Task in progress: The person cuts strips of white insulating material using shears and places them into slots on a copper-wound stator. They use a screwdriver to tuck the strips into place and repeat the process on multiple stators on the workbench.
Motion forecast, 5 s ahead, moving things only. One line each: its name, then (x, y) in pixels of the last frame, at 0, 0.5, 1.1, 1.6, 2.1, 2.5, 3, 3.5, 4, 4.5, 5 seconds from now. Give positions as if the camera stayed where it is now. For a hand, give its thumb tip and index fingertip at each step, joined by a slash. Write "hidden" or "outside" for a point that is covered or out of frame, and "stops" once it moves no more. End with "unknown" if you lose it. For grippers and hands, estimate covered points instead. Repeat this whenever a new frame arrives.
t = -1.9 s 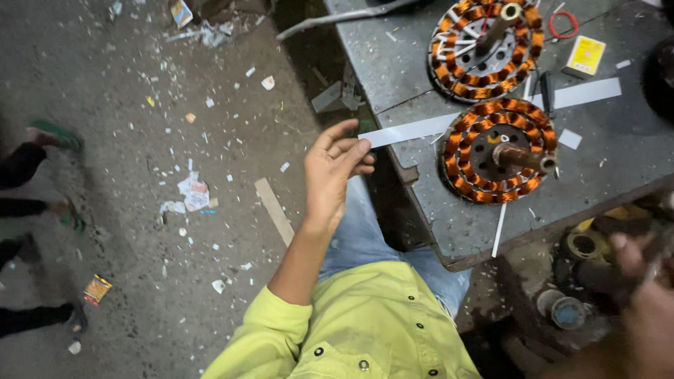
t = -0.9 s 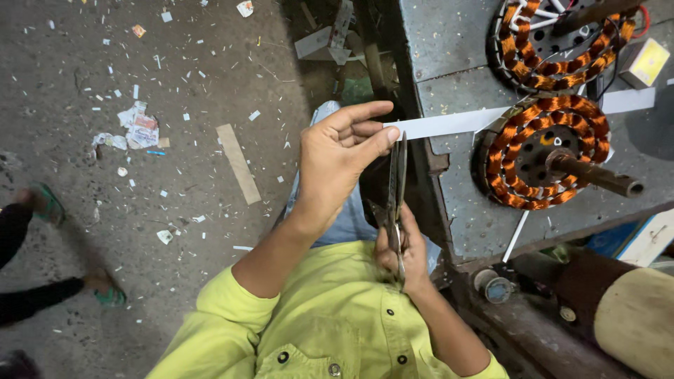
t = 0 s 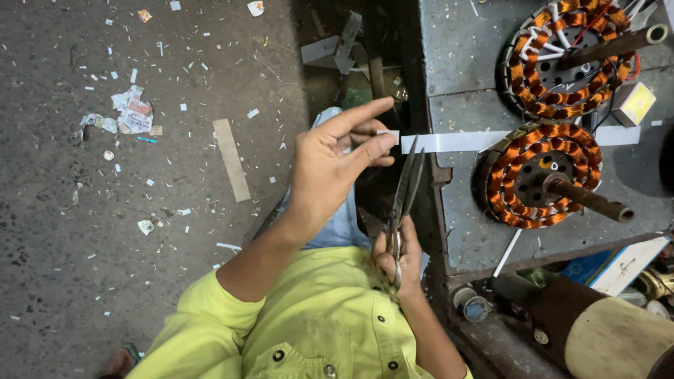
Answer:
large metal shears: (400, 211) (425, 183) (445, 190) (661, 300) outside outside (663, 194) stops
copper-wound stator with shaft: (541, 175) (541, 175) (541, 175) (541, 175) (541, 175) (541, 175) (541, 175) (643, 174) (634, 215) (602, 253) (638, 275)
small white insulation piece: (389, 137) (447, 105) (477, 111) (510, 154) (540, 195) (589, 231) (607, 243) (627, 256) (648, 270) outside (667, 309)
left hand: (392, 140)/(391, 104) (448, 107)/(444, 75) (466, 124)/(460, 93) (471, 149)/(471, 135) (536, 195)/(539, 180) (585, 230)/(586, 214) (634, 186)/(655, 165) (663, 133)/(645, 80) (625, 202)/(637, 121) (549, 253)/(601, 228) (598, 308)/(659, 256)
right hand: (372, 247)/(396, 184) (391, 207)/(427, 152) (414, 229)/(440, 172) (636, 311)/(654, 295) (666, 237)/outside outside (623, 220)/(641, 210) (617, 209)/(639, 200) (641, 277)/(664, 278) (669, 316)/outside (651, 322)/outside

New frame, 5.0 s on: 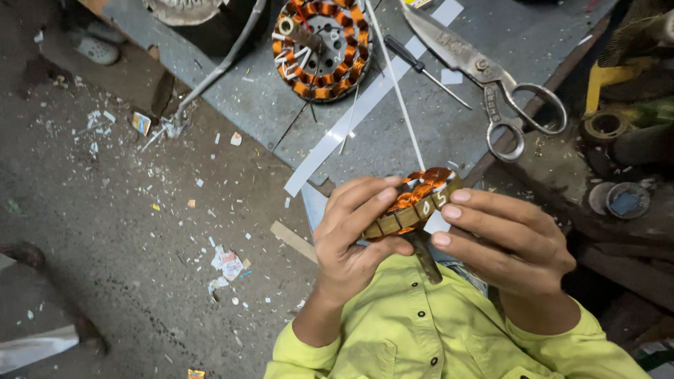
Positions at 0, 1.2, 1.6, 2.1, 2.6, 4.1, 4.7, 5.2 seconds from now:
copper-wound stator with shaft: (411, 206) (416, 197) (416, 198) (417, 196) (415, 201) (411, 212) (402, 203) (402, 180)
small white insulation piece: (437, 222) (433, 205) (432, 206) (431, 203) (429, 209) hidden hidden hidden
left hand: (417, 248)/(390, 193) (411, 212)/(404, 182) (416, 214)/(404, 182) (417, 218)/(409, 178) (417, 227)/(409, 187) (426, 258)/(378, 227) (398, 229)/(333, 181) (383, 210)/(361, 169)
right hand: (438, 240)/(440, 230) (450, 231)/(433, 211) (444, 229)/(427, 212) (447, 235)/(428, 203) (437, 241)/(426, 211) (413, 234)/(429, 203) (417, 224)/(429, 178) (434, 91)/(440, 77)

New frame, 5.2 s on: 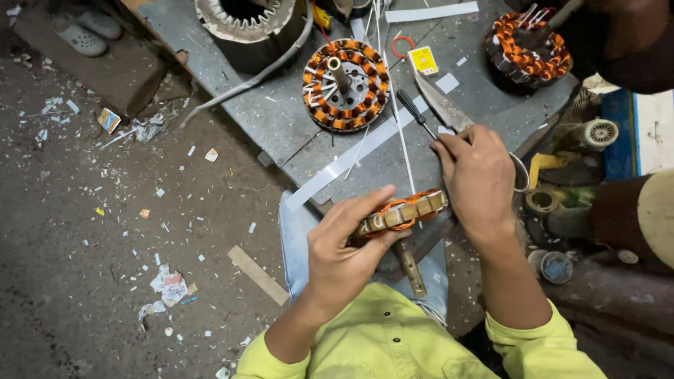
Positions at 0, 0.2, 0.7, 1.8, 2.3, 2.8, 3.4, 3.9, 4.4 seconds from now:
large metal shears: (455, 118) (455, 118) (455, 118) (455, 118) (455, 118) (455, 118) (455, 118) (455, 118) (468, 132)
copper-wound stator with shaft: (401, 214) (409, 212) (411, 216) (410, 200) (407, 212) (408, 214) (403, 210) (395, 177) (397, 166)
black-handled screwdriver: (423, 122) (424, 122) (560, 187) (508, 233) (532, 201) (516, 232) (465, 261) (441, 117) (428, 129)
left hand: (392, 233)/(384, 194) (404, 233)/(407, 189) (427, 241)/(419, 193) (424, 209)/(417, 179) (423, 225)/(415, 192) (421, 228)/(413, 194) (416, 219)/(406, 186) (400, 151)/(390, 124) (391, 126)/(388, 112)
right hand: (436, 146)/(442, 136) (438, 137)/(447, 134) (515, 185)/(542, 178) (454, 218)/(492, 215) (509, 203)/(526, 190) (519, 242)/(499, 215) (467, 275)/(452, 238) (442, 135)/(450, 109) (475, 161)/(485, 140)

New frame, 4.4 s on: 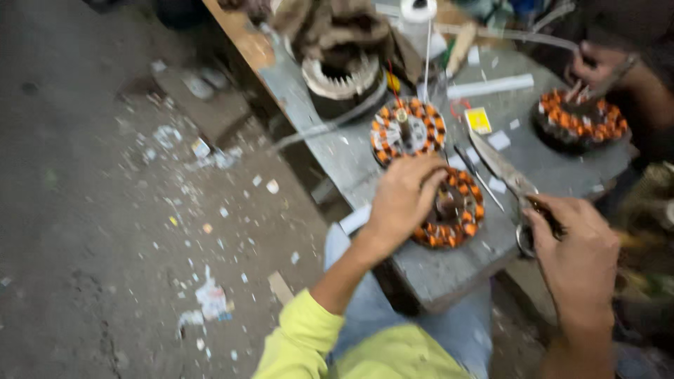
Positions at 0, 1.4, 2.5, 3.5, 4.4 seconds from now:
large metal shears: (514, 181) (382, 290) (385, 272) (400, 293) (527, 187)
long white insulation strip: (358, 218) (388, 195) (381, 194) (440, 175) (440, 175)
small white insulation piece: hidden hidden hidden (334, 242) (408, 264)
left hand: (444, 171)/(442, 160) (335, 230)/(336, 216) (323, 229)/(317, 208) (331, 244)/(328, 222) (399, 264)/(401, 249)
right hand: (524, 213)/(534, 195) (379, 345)/(386, 282) (372, 318)/(384, 257) (392, 346)/(393, 282) (536, 232)/(541, 164)

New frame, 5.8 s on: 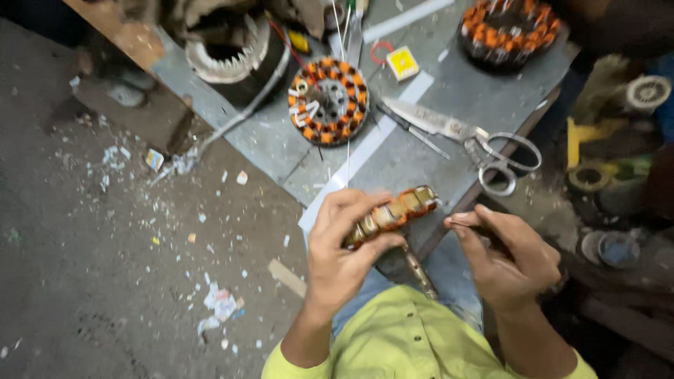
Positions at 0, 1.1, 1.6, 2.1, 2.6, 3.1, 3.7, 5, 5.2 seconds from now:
copper-wound stator with shaft: (392, 216) (401, 249) (403, 244) (403, 247) (402, 242) (408, 225) (411, 219) (399, 252) (404, 255)
small white insulation piece: (451, 221) (416, 256) (414, 248) (416, 250) (415, 242) (427, 233) (445, 232) (408, 267) hidden
left hand: (399, 241)/(374, 192) (403, 270)/(388, 231) (406, 256)/(392, 221) (407, 260)/(394, 223) (407, 256)/(391, 219) (408, 243)/(396, 206) (408, 244)/(395, 213) (421, 285)/(394, 240) (426, 288)/(401, 244)
right hand: (465, 223)/(481, 206) (421, 266)/(424, 254) (423, 265)/(410, 253) (425, 270)/(415, 256) (426, 256)/(416, 240) (464, 264)/(429, 231) (475, 263)/(439, 231) (403, 269)/(407, 226) (411, 272)/(415, 232)

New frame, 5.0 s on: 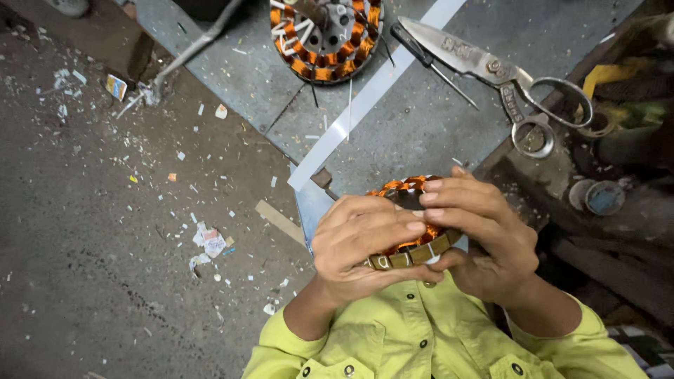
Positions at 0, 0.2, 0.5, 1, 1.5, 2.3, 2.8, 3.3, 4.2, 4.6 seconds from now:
copper-wound stator with shaft: (411, 224) (417, 224) (418, 221) (405, 205) (405, 192) (425, 198) (417, 196) (415, 193) (411, 195) (409, 196)
black-handled screwdriver: (431, 64) (431, 64) (431, 64) (431, 64) (431, 64) (652, 207) (577, 193) (563, 235) (592, 249) (499, 295)
left hand: (442, 275)/(416, 224) (447, 277)/(425, 229) (448, 275)/(428, 228) (415, 229)/(366, 175) (418, 215)/(403, 165) (452, 230)/(435, 166) (447, 227)/(428, 167) (445, 220)/(429, 172) (424, 222)/(409, 181) (424, 220)/(405, 178)
right hand: (426, 263)/(434, 206) (436, 265)/(443, 213) (439, 260)/(448, 212) (433, 218)/(440, 169) (454, 91)/(466, 87) (564, 210)/(639, 168) (482, 193)/(555, 173) (473, 212)/(550, 211) (508, 240)/(518, 224) (460, 258)/(484, 267)

